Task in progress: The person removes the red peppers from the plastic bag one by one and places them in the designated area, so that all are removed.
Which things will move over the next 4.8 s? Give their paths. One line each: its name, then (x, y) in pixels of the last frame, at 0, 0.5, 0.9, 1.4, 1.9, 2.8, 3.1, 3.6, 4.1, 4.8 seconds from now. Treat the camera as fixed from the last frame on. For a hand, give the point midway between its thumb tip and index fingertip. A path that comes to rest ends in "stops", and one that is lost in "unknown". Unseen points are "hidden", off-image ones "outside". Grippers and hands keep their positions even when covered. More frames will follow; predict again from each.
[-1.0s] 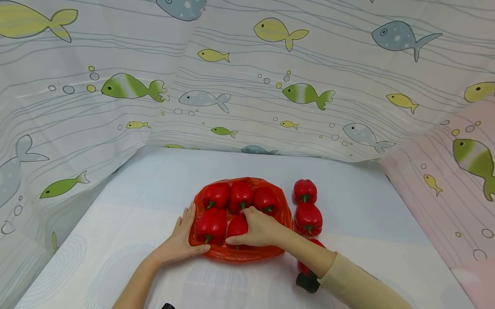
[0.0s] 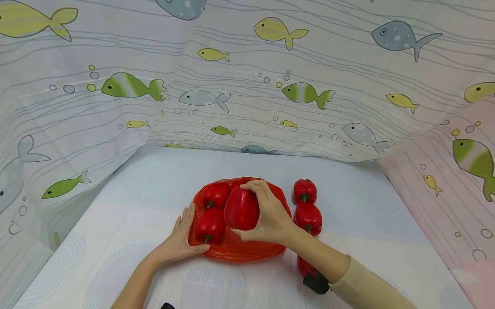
red bell pepper: (241, 209) (247, 207) (261, 202) (286, 198) (304, 193) (338, 188) (343, 186) (342, 189) (336, 196) (334, 197)
right hand: (233, 210) (239, 209) (253, 204) (278, 198) (298, 193) (332, 187) (338, 185) (337, 187) (331, 196) (326, 195)

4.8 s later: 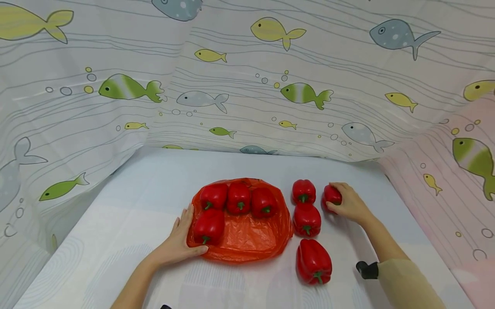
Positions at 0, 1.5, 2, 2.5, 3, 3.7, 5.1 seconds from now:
right hand: (325, 195) (311, 195) (292, 194) (269, 191) (246, 191) (221, 200) (197, 223)

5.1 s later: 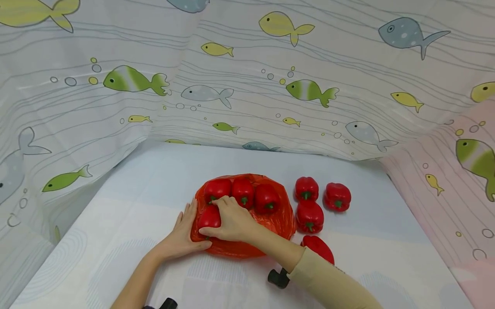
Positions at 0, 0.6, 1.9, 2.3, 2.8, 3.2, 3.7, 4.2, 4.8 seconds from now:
red bell pepper: (210, 220) (213, 220) (251, 203) (273, 198) (302, 198) (320, 204) (342, 203) (351, 210) (348, 222)
right hand: (202, 218) (205, 219) (242, 205) (265, 199) (294, 200) (314, 204) (338, 205) (345, 211) (340, 225)

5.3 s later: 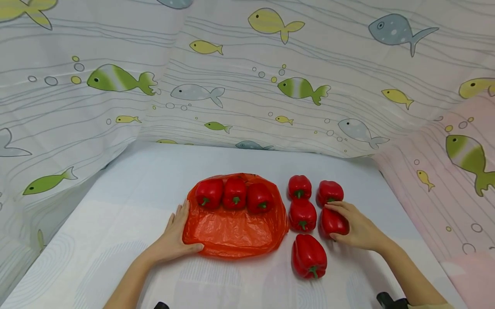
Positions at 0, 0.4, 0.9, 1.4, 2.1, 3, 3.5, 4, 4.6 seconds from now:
right hand: (325, 223) (325, 223) (332, 214) (314, 206) (278, 201) (228, 193) (209, 192) (198, 194) (200, 189)

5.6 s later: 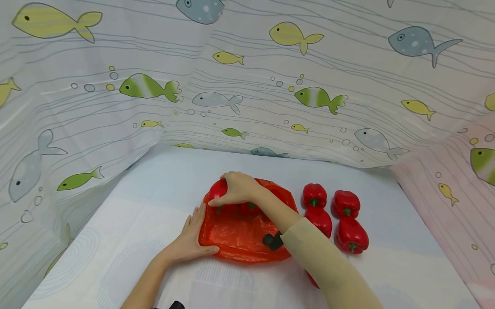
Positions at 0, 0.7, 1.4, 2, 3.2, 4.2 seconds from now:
red bell pepper: (219, 193) (226, 172) (246, 171) (269, 178) (328, 197) (368, 231)
right hand: (210, 191) (217, 170) (236, 169) (259, 175) (313, 194) (353, 230)

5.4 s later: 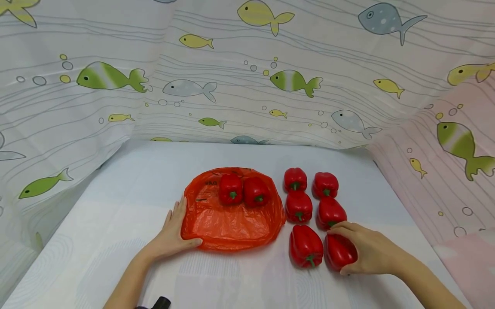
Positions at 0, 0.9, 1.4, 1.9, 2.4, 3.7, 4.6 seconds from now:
red bell pepper: (340, 251) (338, 262) stops
right hand: (330, 254) (310, 220) (278, 209) (255, 201) (230, 190) (206, 189) (213, 187)

